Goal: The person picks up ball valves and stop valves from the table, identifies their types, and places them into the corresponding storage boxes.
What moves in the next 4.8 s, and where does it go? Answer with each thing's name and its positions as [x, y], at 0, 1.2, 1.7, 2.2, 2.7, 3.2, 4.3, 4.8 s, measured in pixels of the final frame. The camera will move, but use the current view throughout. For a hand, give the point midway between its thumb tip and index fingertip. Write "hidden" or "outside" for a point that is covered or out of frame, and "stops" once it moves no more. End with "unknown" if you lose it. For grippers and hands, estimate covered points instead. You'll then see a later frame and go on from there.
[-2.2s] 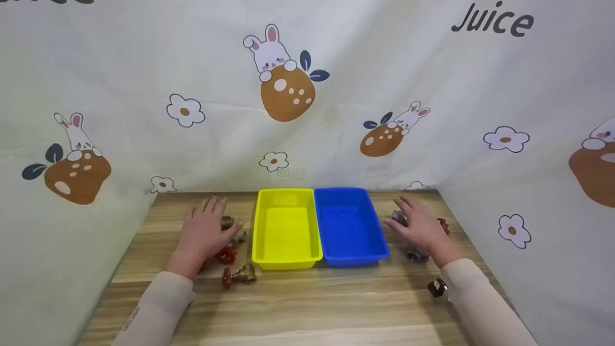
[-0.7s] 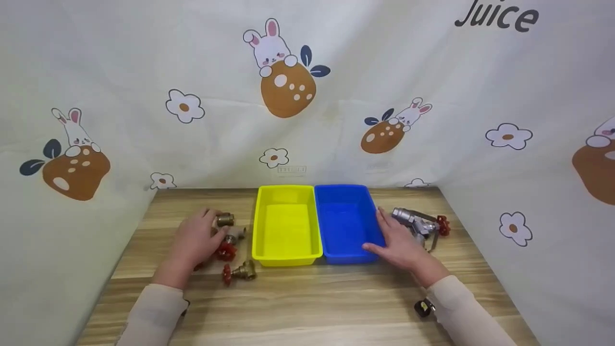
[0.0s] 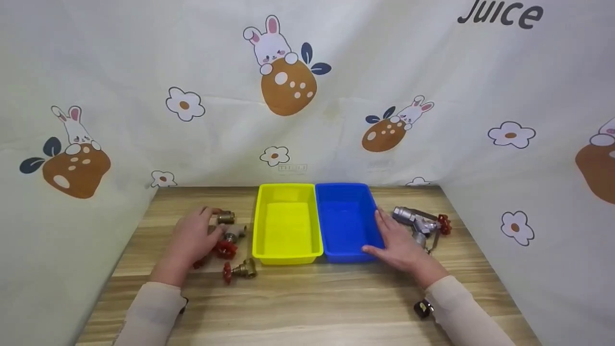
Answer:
silver stop valve with red handwheel: [230, 241] [232, 240] [233, 239] [237, 240] [239, 239] [241, 238] [232, 224] [237, 218]
left hand: [216, 221] [233, 241] [234, 242] [236, 241] [239, 241] [241, 241] [235, 226] [239, 219]

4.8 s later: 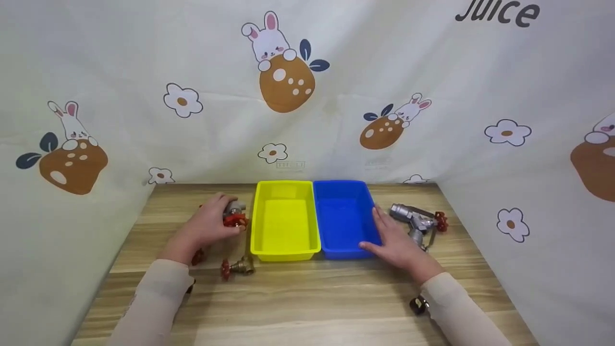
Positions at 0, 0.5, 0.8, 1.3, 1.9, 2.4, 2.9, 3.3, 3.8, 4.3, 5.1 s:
silver stop valve with red handwheel: [235, 214] [242, 210] [247, 208] [258, 203] [272, 198] [282, 195] [289, 192] [292, 189] [297, 187] stops
left hand: [237, 215] [244, 212] [250, 211] [260, 205] [273, 202] [284, 199] [292, 194] [294, 191] [298, 188] [298, 189] [301, 192]

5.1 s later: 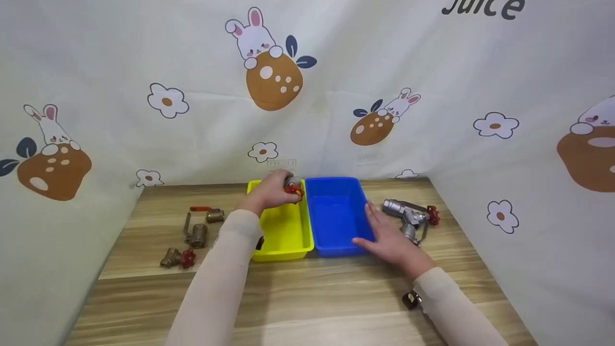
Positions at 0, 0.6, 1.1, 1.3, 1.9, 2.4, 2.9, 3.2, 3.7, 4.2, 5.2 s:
silver stop valve with red handwheel: [292, 187] [293, 190] [293, 193] [292, 193] [293, 195] [294, 198] [294, 199] [294, 200] stops
left hand: [293, 191] [293, 194] [294, 198] [293, 199] [294, 203] [295, 207] stops

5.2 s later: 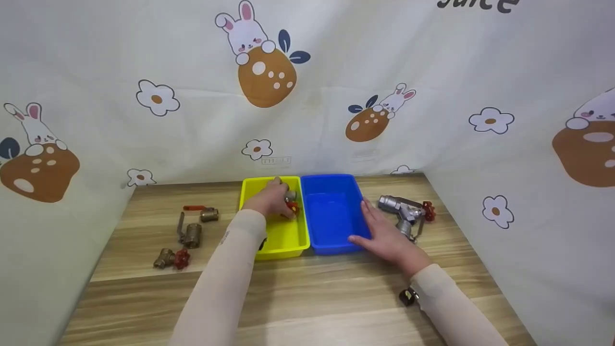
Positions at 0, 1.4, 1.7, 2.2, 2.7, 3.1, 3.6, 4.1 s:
left hand: [290, 207] [278, 188] [263, 190] [228, 194] [200, 203] [180, 216] [161, 239] [181, 260]

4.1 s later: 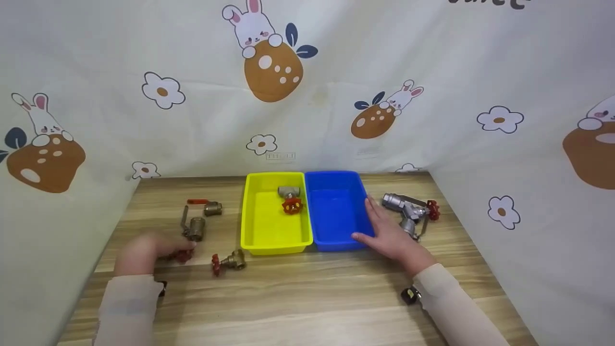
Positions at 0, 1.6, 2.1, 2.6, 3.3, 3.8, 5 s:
brass stop valve with red handwheel: [177, 254] hidden [177, 260] [185, 249] [197, 234] [205, 219] [223, 203]

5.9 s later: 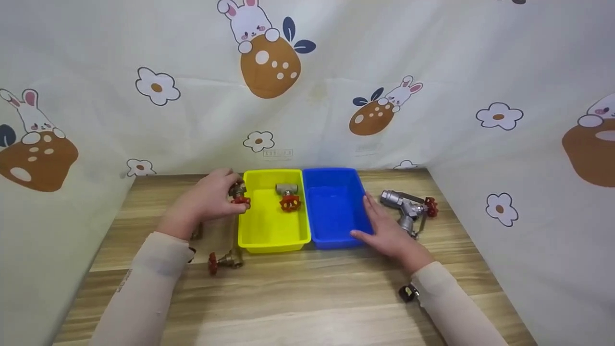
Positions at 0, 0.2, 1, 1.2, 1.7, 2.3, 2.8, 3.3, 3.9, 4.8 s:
brass stop valve with red handwheel: [238, 195] [241, 194] [252, 190] [254, 189] [259, 185] [263, 181] [264, 178] [264, 178] [263, 183] [263, 187]
left hand: [239, 194] [242, 191] [253, 194] [256, 194] [262, 191] [265, 187] [265, 185] [264, 186] [263, 190] [264, 195]

